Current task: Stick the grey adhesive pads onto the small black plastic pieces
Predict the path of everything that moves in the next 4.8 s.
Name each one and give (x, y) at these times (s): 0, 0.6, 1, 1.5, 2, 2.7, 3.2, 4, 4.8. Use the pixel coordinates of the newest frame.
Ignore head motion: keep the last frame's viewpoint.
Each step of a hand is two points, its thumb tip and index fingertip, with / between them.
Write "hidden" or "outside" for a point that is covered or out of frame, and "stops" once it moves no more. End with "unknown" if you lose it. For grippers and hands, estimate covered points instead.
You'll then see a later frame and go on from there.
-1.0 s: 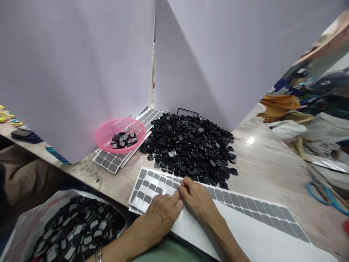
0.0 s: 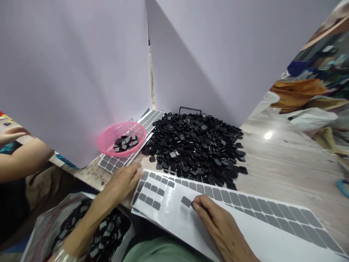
white backing sheet with grey pads: (232, 227) (232, 227) (232, 227) (232, 227) (232, 227) (232, 227) (232, 227) (232, 231) (235, 235)
grey adhesive pad: (186, 202) (186, 212) (189, 236) (193, 218) (188, 217) (186, 218) (186, 219) hidden hidden
small black plastic piece: hidden (154, 168) (184, 213) (186, 221) (187, 220) (186, 220) (186, 221) hidden hidden
left hand: (140, 173)/(141, 171) (156, 170)/(155, 168) (187, 221)/(191, 207) (193, 231)/(191, 213) (191, 234)/(192, 214) (189, 233)/(191, 215) (189, 214)/(188, 216) (171, 207)/(178, 211) (166, 212)/(181, 203)
right hand: (197, 203)/(195, 212) (199, 217)/(193, 211) (197, 230)/(184, 216) (206, 222)/(197, 207) (204, 225)/(193, 218) (199, 225)/(191, 224) (196, 225)/(188, 226) (183, 186)/(183, 190) (178, 186)/(178, 192)

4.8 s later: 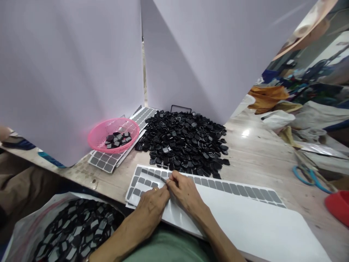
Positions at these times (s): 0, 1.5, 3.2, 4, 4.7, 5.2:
white backing sheet with grey pads: (221, 214) (208, 211) (231, 204) stops
grey adhesive pad: (164, 179) (318, 253) (260, 213) (191, 230) (192, 201) (189, 205)
small black plastic piece: hidden hidden (152, 160) (191, 203) (188, 204) (188, 206)
left hand: (160, 203)/(174, 194) (161, 216)/(170, 199) (155, 160)/(153, 159) (195, 211)/(195, 197) (197, 214)/(194, 201) (194, 218)/(194, 203)
right hand: (171, 179)/(171, 184) outside (269, 218)/(261, 215) (198, 228)/(186, 202) (204, 207)/(196, 199) (201, 209)/(195, 212)

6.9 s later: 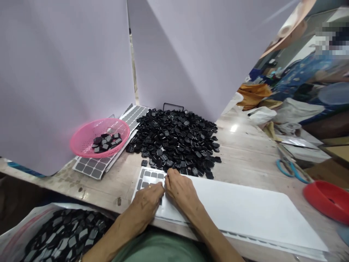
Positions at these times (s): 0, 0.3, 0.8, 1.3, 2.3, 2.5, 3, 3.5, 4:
white backing sheet with grey pads: (221, 207) (218, 204) (224, 208) (225, 210) (225, 210) (225, 210) (225, 210) (225, 210) (229, 215)
grey adhesive pad: (160, 175) (160, 175) (165, 175) (176, 187) (179, 204) (178, 205) (173, 206) (172, 206) hidden
small black plastic piece: (145, 163) (145, 163) (145, 163) (151, 173) (171, 203) (173, 207) (173, 208) (172, 207) hidden
left hand: (156, 197)/(164, 199) (158, 198)/(167, 197) (155, 183)/(157, 185) unknown
right hand: (169, 176)/(169, 178) (168, 174)/(166, 177) (173, 173)/(174, 180) (185, 188)/(184, 196) (191, 208)/(183, 194) (190, 209)/(180, 200) (187, 211)/(182, 214) (183, 211)/(179, 217) (183, 205)/(178, 209)

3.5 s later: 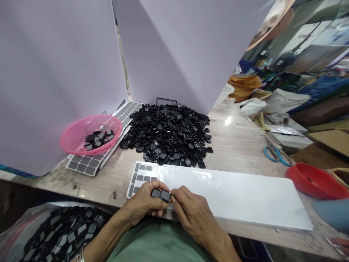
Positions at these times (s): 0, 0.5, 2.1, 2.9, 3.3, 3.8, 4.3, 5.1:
grey adhesive pad: hidden hidden (164, 188) (174, 194) (176, 191) (159, 201) (176, 194) (169, 193)
small black plastic piece: hidden hidden hidden hidden hidden (166, 181) (167, 190) (168, 194)
left hand: (169, 205)/(168, 191) (156, 181)/(154, 182) (89, 236)/(96, 221) (146, 152)/(145, 156) (142, 144)/(142, 149) (164, 176)/(165, 182) (173, 201)/(173, 186) (174, 203)/(174, 188)
right hand: (176, 198)/(172, 204) (176, 194)/(171, 197) (172, 186)/(172, 193) (183, 191)/(182, 200) (185, 189)/(184, 197) (169, 194)/(163, 179) (183, 193)/(176, 185) (181, 196)/(174, 196)

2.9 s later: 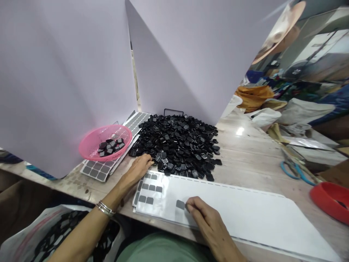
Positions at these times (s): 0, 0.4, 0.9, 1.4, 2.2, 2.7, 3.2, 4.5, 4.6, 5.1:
grey adhesive pad: (181, 205) (182, 202) (166, 211) (182, 205) (175, 203) (174, 203) (174, 202) hidden hidden hidden
small black plastic piece: hidden hidden (173, 190) (173, 201) (175, 205) (174, 204) (174, 203) hidden hidden hidden
left hand: (153, 161)/(152, 164) (150, 153)/(149, 158) (171, 185)/(172, 192) (180, 212)/(179, 197) (181, 214)/(180, 199) (180, 213)/(179, 199) (181, 212)/(179, 198) (155, 205)/(161, 209) (154, 207)/(161, 211) (153, 207)/(159, 213)
right hand: (190, 203)/(189, 212) (191, 201)/(191, 210) (175, 204)/(170, 189) (190, 205)/(183, 196) (188, 208)/(180, 207) (186, 206)/(179, 208) (186, 205)/(180, 206) (173, 192)/(172, 194) (169, 192)/(168, 194) (167, 190)/(166, 193)

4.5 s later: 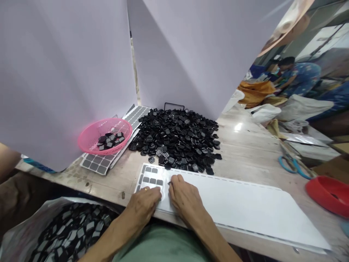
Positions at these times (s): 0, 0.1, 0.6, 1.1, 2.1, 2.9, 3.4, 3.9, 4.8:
grey adhesive pad: (160, 182) (160, 182) (160, 182) (158, 183) (178, 193) (177, 196) (177, 199) (174, 196) (173, 194)
small black plastic piece: hidden hidden hidden hidden hidden (167, 193) (167, 191) (174, 198) (173, 197)
left hand: (156, 198)/(162, 202) (156, 199)/(162, 204) (154, 200)/(160, 205) (155, 199)/(160, 204) (135, 150)/(140, 150) (173, 203)/(171, 182) (171, 199)/(173, 187) (176, 205)/(178, 192) (175, 206)/(177, 192)
right hand: (174, 185)/(172, 188) (170, 185)/(169, 187) (167, 184)/(167, 186) (165, 179)/(166, 186) (185, 191)/(188, 201) unknown

